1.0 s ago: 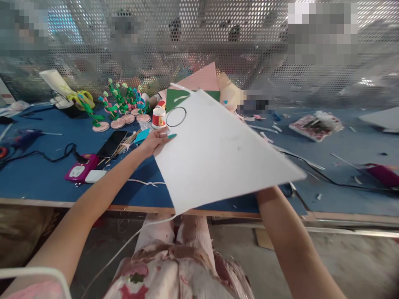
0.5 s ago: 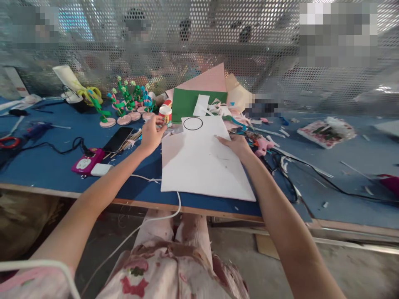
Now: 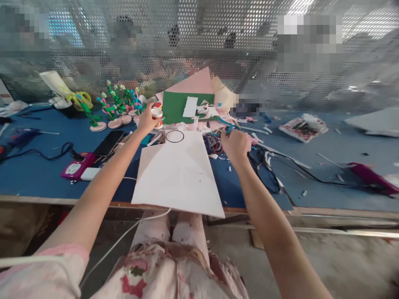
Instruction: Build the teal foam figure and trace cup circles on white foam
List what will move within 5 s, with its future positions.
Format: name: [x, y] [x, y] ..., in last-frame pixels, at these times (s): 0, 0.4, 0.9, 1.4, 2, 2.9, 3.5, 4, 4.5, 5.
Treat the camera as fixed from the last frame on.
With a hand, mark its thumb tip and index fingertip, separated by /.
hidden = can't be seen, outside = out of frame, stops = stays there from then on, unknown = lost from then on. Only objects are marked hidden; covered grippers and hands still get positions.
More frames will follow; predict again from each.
white foam sheet: [176, 173] [176, 173] [176, 173] [176, 173] [176, 173] [176, 173] [176, 173] [201, 155] [200, 159] [200, 159]
red and white paper cup: [156, 113] [168, 116] [170, 138] [170, 139] [179, 154] [178, 168] [175, 150] [166, 136] [173, 145] [175, 148]
white marker pen: hidden hidden hidden hidden hidden hidden [199, 144] [229, 127] [217, 144] [184, 165]
left hand: [163, 119]/[155, 105] [170, 117]/[163, 103] [172, 144]/[171, 129] [172, 146]/[174, 134] [178, 163]/[185, 153] [174, 178]/[173, 179] [175, 164]/[174, 162] [168, 145]/[155, 122] [171, 153]/[161, 130] [177, 162]/[177, 162]
right hand: [223, 132]/[226, 138] [220, 131]/[226, 131] [212, 139]/[216, 136] [213, 158]/[209, 147] [208, 140]/[207, 135] [152, 136]/[150, 136] [193, 146]/[205, 152] [210, 137]/[222, 137] [212, 126]/[212, 139] [182, 168]/[193, 172]

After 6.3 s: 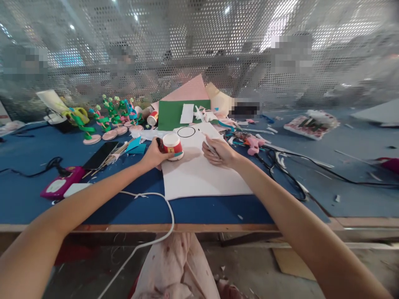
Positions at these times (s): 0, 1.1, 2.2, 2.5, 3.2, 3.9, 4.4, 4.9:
white marker pen: [211, 147] [203, 111] [184, 138] [184, 139] [182, 140] [182, 141] [183, 137] [183, 136]
black marker cap: [160, 144] [162, 141] [159, 141] [159, 141] [158, 140] [153, 139] stops
left hand: [175, 155]/[162, 144] [177, 153]/[164, 142] [176, 149]/[162, 143] [150, 129]/[164, 135] [168, 140]/[161, 143] [156, 138]/[161, 145] [166, 144]/[154, 139] [168, 142]/[155, 139]
right hand: [202, 133]/[212, 151] [197, 107]/[196, 108] [172, 146]/[179, 131] [173, 147]/[179, 131] [171, 148]/[178, 133] [171, 149]/[177, 133] [171, 150]/[179, 129] [172, 152]/[180, 127]

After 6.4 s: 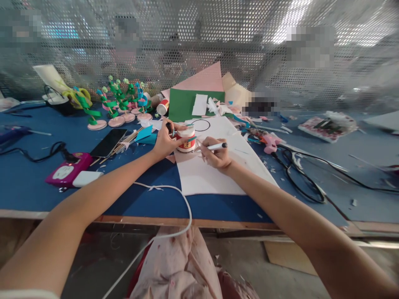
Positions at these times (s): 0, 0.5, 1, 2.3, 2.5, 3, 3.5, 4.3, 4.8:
white marker pen: [214, 147] [213, 146] [204, 149] [212, 136] [212, 134] [204, 134] [204, 124] [198, 118] [204, 121]
right hand: [200, 146]/[204, 154] [199, 144]/[204, 154] [189, 151]/[192, 154] [201, 136]/[206, 143] [200, 131]/[207, 140] [197, 123]/[206, 135] [195, 120]/[201, 129] [186, 118]/[194, 125] [193, 122]/[198, 128]

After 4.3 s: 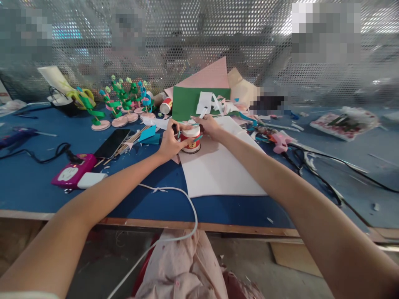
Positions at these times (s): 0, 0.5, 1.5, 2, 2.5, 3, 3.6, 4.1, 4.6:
white marker pen: [203, 116] [209, 120] [222, 137] [217, 152] [209, 158] [195, 162] [184, 163] [178, 158] [199, 168]
left hand: [196, 141]/[180, 131] [197, 140]/[181, 131] [197, 140]/[183, 129] [197, 140]/[183, 130] [197, 140]/[181, 131] [197, 140]/[179, 132] [191, 134]/[178, 133] [186, 128]/[181, 132] [187, 129]/[181, 132]
right hand: [190, 117]/[198, 124] [198, 121]/[202, 128] [209, 136]/[216, 141] [201, 150]/[212, 158] [197, 156]/[202, 163] [188, 161]/[184, 162] [181, 160]/[178, 156] [177, 158]/[175, 151] [196, 165]/[192, 167]

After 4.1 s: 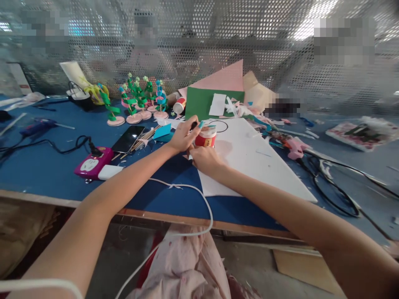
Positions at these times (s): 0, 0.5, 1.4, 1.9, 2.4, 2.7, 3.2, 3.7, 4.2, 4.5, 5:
white marker pen: [191, 157] [212, 168] hidden hidden [202, 117] [211, 119] [226, 122] [240, 138] [202, 161] [199, 159] [202, 161]
left hand: [205, 127]/[198, 131] [204, 128]/[197, 132] [202, 130]/[201, 130] [202, 129]/[199, 132] [212, 136]/[201, 132] [214, 139]/[200, 132] [213, 139]/[200, 133] [213, 139]/[200, 133] [205, 128]/[202, 131] stops
right hand: [190, 156]/[188, 150] [209, 165]/[205, 166] unknown

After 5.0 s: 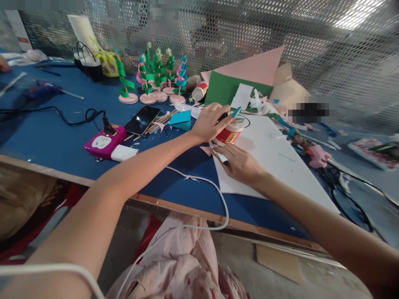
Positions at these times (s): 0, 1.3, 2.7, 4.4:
white foam sheet: [263, 159] [263, 159] [263, 159] [286, 110]
red and white paper cup: [231, 130] [207, 108] [224, 109] [224, 109]
white marker pen: [221, 155] [274, 132] [262, 148] hidden
black marker cap: [223, 116] [198, 105] [229, 142] hidden
left hand: [234, 116]/[229, 119] [213, 109]/[202, 93] [232, 140]/[229, 143] [226, 128]/[220, 117]
right hand: [223, 158]/[211, 152] [284, 127]/[275, 128] [264, 149]/[266, 155] unknown

